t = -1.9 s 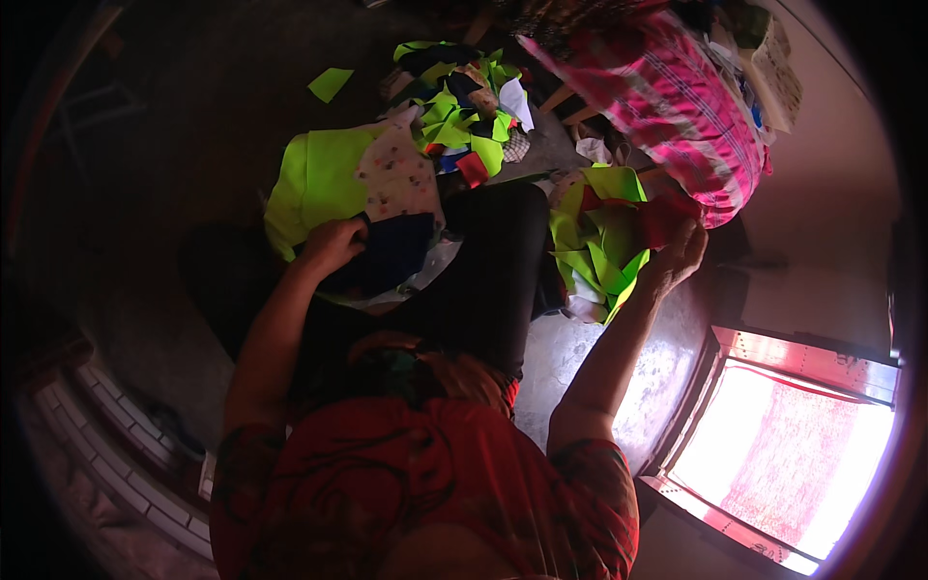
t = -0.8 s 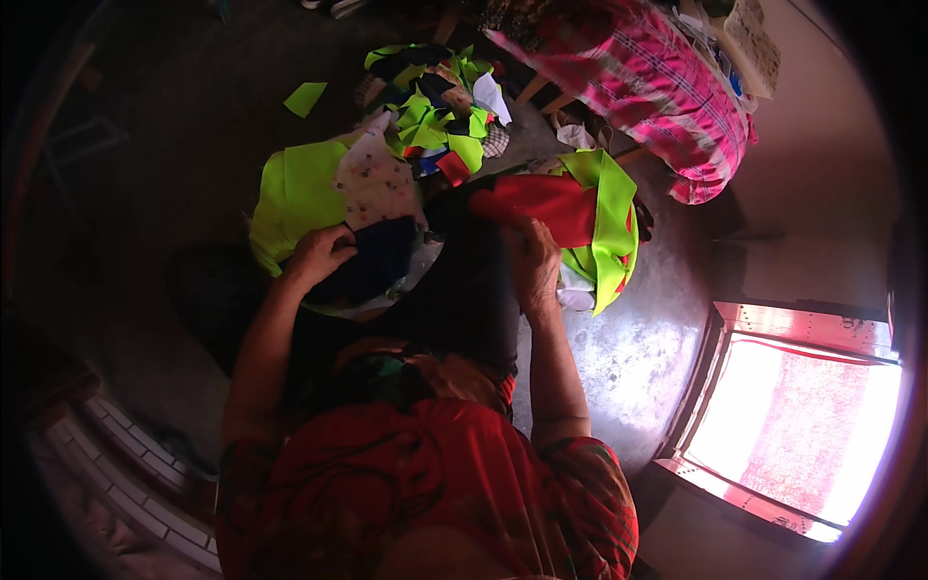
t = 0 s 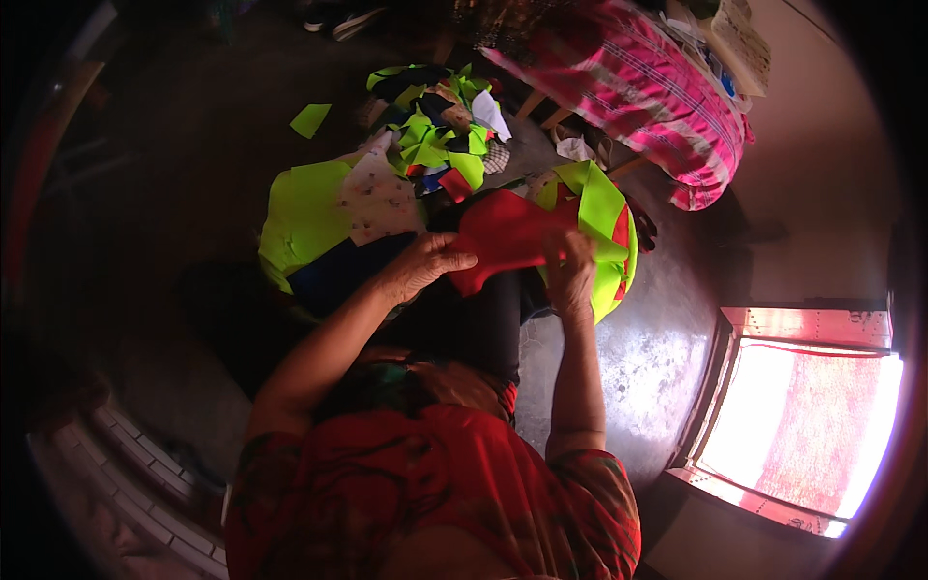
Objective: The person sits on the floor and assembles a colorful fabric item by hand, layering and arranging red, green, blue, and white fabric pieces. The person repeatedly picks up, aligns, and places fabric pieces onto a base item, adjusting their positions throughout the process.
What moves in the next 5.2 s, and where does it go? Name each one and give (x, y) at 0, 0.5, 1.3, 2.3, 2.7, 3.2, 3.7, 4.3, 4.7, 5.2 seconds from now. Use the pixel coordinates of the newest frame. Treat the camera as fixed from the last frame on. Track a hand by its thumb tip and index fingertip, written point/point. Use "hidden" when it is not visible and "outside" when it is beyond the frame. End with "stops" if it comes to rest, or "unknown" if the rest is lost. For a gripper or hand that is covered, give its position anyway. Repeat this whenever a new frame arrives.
wide red fabric piece: (510, 235) (468, 246) (390, 240) (325, 211) (321, 207) (344, 193) (332, 190) (335, 188) (333, 178) (350, 165)
left hand: (477, 259)/(481, 254) (381, 254)/(392, 241) (312, 248)/(327, 220) (267, 202)/(298, 184) (235, 198)/(243, 192) (264, 205)/(253, 213) (247, 208)/(247, 200) (260, 210)/(258, 202) (298, 215)/(290, 196) (296, 211)/(291, 193)
right hand: (544, 245)/(548, 235) (579, 235)/(574, 221) (492, 206)/(503, 184) (400, 230)/(384, 203) (410, 190)/(408, 183) (400, 168)/(399, 162) (396, 200)/(391, 182) (395, 220)/(392, 216) (399, 183)/(397, 178) (403, 169)/(398, 163)

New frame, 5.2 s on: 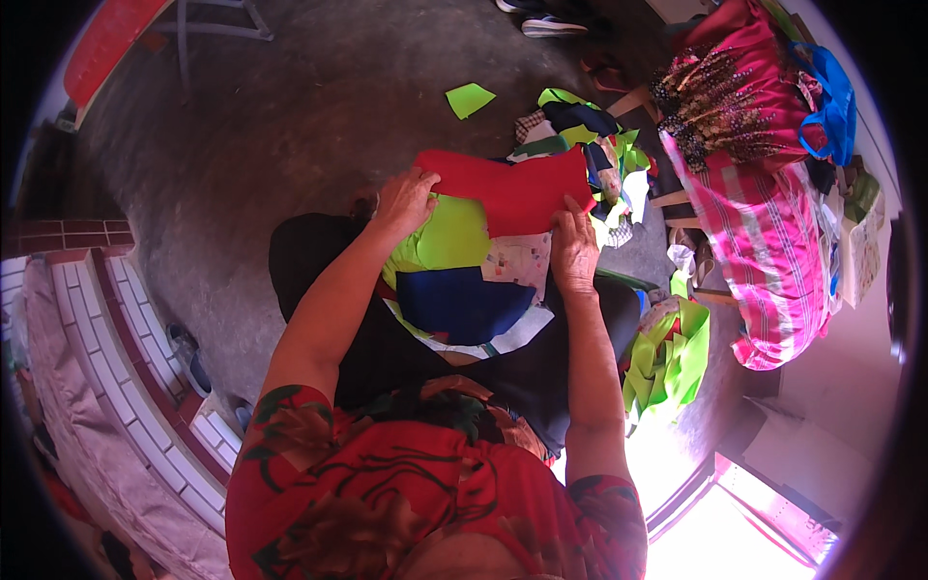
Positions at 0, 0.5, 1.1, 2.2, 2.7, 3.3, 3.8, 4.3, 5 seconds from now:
long neon green fabric strip: hidden hidden hidden hidden (691, 344) (689, 370) (705, 365) (513, 346) (501, 319)
irregular neon green fabric piece: hidden hidden hidden hidden (693, 331) (701, 348) (730, 342) (502, 297) (480, 278)
left hand: (431, 201)/(435, 180) (428, 201)/(439, 183) (422, 207)/(436, 186) (408, 208)/(418, 184) (411, 209)/(419, 186) (415, 210)/(422, 188) (428, 207)/(433, 185) (475, 302)/(490, 243) (457, 274)/(462, 257)
right hand: (560, 227)/(559, 219) (551, 234)/(554, 232) (520, 261)/(520, 247) (666, 350)/(681, 350) (677, 348)/(678, 357) (725, 381)/(718, 381) (765, 369)/(762, 361) (543, 268)/(516, 271) (516, 296)/(517, 273)

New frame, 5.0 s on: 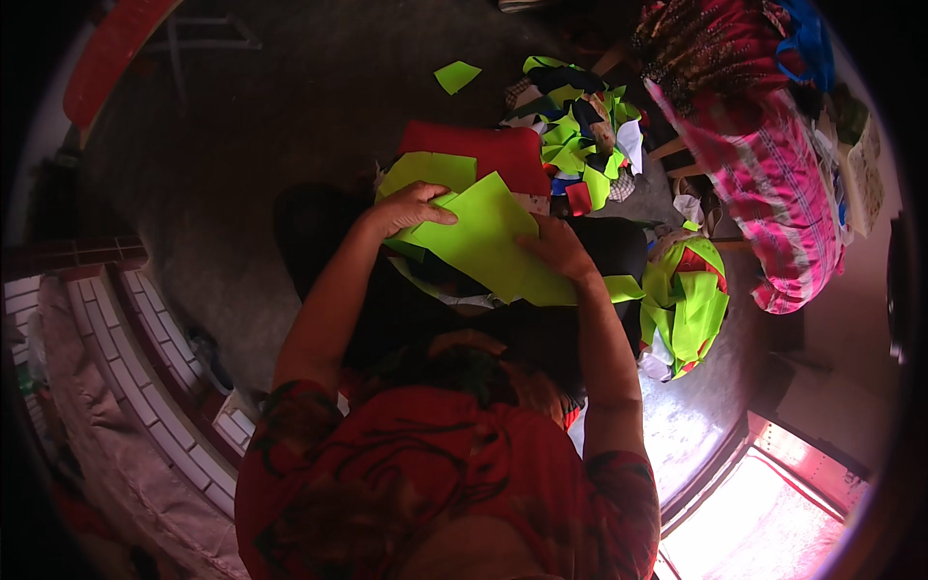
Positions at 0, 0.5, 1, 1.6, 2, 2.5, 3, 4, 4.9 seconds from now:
long neon green fabric strip: (508, 264) (481, 218) (475, 216) (465, 218) (450, 215) (446, 209) (453, 204) (458, 207) (469, 199)
irregular neon green fabric piece: (481, 225) (565, 170) (637, 199) (623, 203) (619, 201) (618, 203) (616, 206) (595, 205) (489, 251)
left hand: (458, 220)/(462, 208) (417, 199)/(410, 188) (396, 190)/(392, 176) (392, 188)/(378, 163) (503, 211)/(507, 197) (508, 201)/(509, 193) (483, 196)/(490, 182) (411, 177)/(408, 152) (465, 233)/(470, 225)
right hand: (519, 239)/(519, 219) (586, 184)/(584, 175) (667, 205)/(660, 194) (646, 210)/(644, 200) (642, 209)/(644, 198) (637, 209)/(639, 201) (637, 213)/(644, 200) (614, 210)/(611, 197) (516, 223)/(500, 217)

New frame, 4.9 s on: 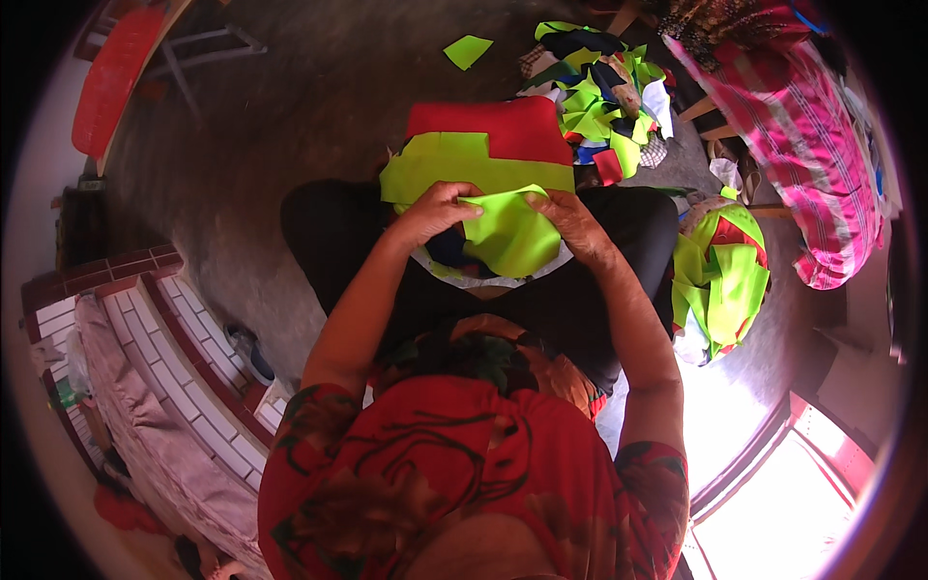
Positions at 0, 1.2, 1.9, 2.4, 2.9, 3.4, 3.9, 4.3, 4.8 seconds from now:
irregular neon green fabric piece: (510, 229) (475, 228) (470, 214) (469, 243) stops
angular neon green fabric piece: hidden hidden hidden (739, 265) (743, 253) (759, 230) (521, 206) stops
left hand: (480, 212)/(487, 204) (438, 214)/(444, 196) (429, 180)/(429, 159) (461, 233)/(468, 210) (464, 229)/(468, 209) (471, 226)/(471, 209) stops
right hand: (531, 199)/(517, 193) (532, 216)/(543, 198) (530, 211)/(534, 194) (717, 243)/(738, 227) (739, 256)/(741, 258) (798, 234)/(794, 231) (567, 175)/(555, 185) (546, 210)/(554, 202) (569, 192)/(569, 183)

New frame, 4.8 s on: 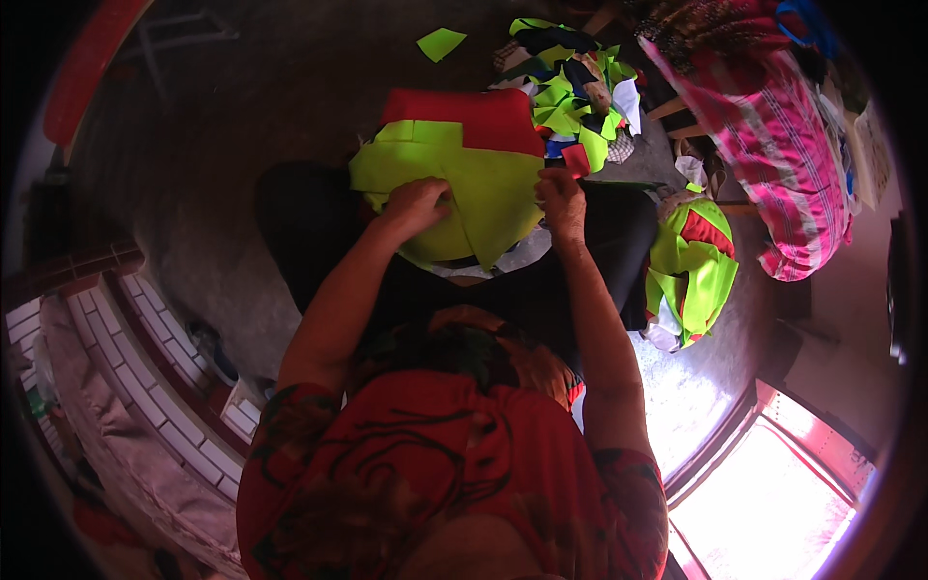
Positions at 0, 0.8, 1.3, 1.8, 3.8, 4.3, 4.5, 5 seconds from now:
angular neon green fabric piece: (496, 203) (496, 235) stops
large neon green fabric piece: (702, 275) (702, 275) (703, 275) (697, 264) (474, 178) (454, 175) (450, 172) (477, 153)
left hand: (444, 211)/(443, 198) (446, 208)/(452, 191) (447, 208)/(452, 193) (447, 208)/(451, 193) (424, 152)/(423, 140) (388, 175)/(393, 160) (382, 169)/(385, 154) (390, 122)/(391, 112)
right hand: (543, 184)/(543, 175) (550, 214)/(550, 197) (676, 280)/(706, 259) (724, 283)/(725, 270) (547, 174)/(548, 162) (486, 200)/(496, 180) (494, 188)/(501, 182) (569, 132)/(574, 133)

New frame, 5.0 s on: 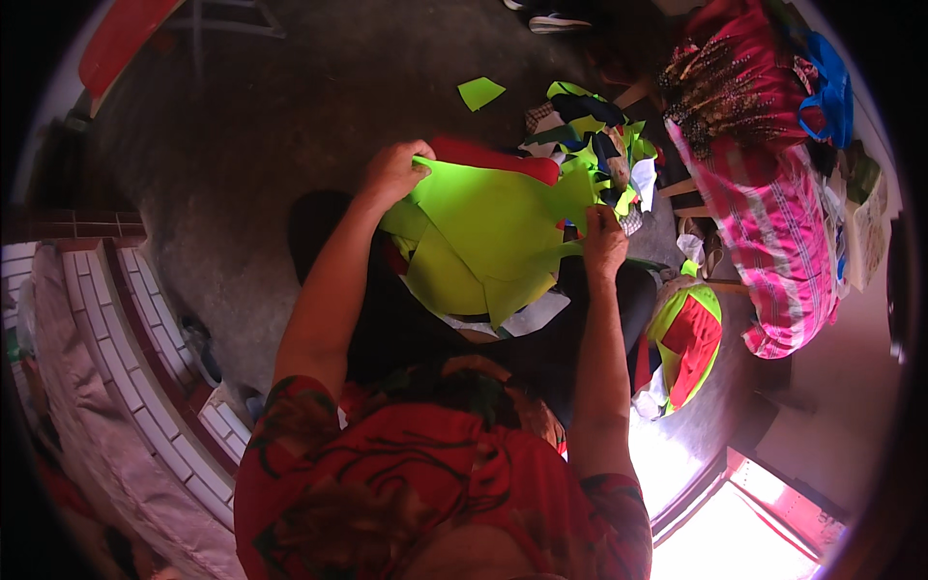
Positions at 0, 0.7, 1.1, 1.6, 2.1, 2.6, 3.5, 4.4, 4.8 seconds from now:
narrow red fabric piece: (696, 345) (696, 345) (696, 345) (696, 345) (696, 345) (691, 349) (741, 328) (641, 237) (587, 228)
left hand: (426, 171)/(429, 161) (434, 150)/(435, 131) (444, 193)/(447, 169) (438, 200)/(444, 168) (428, 198)/(436, 166) (421, 195)/(424, 167) (426, 201)/(427, 171) (544, 292)/(555, 241) (596, 275)/(596, 255)
right hand: (590, 209)/(593, 209) (599, 193)/(610, 185) (527, 232)/(541, 197) (509, 247)/(522, 204) (637, 282)/(659, 258) (672, 354)/(694, 350) (743, 353)/(758, 331) (660, 251)/(667, 216) (621, 256)/(616, 222)

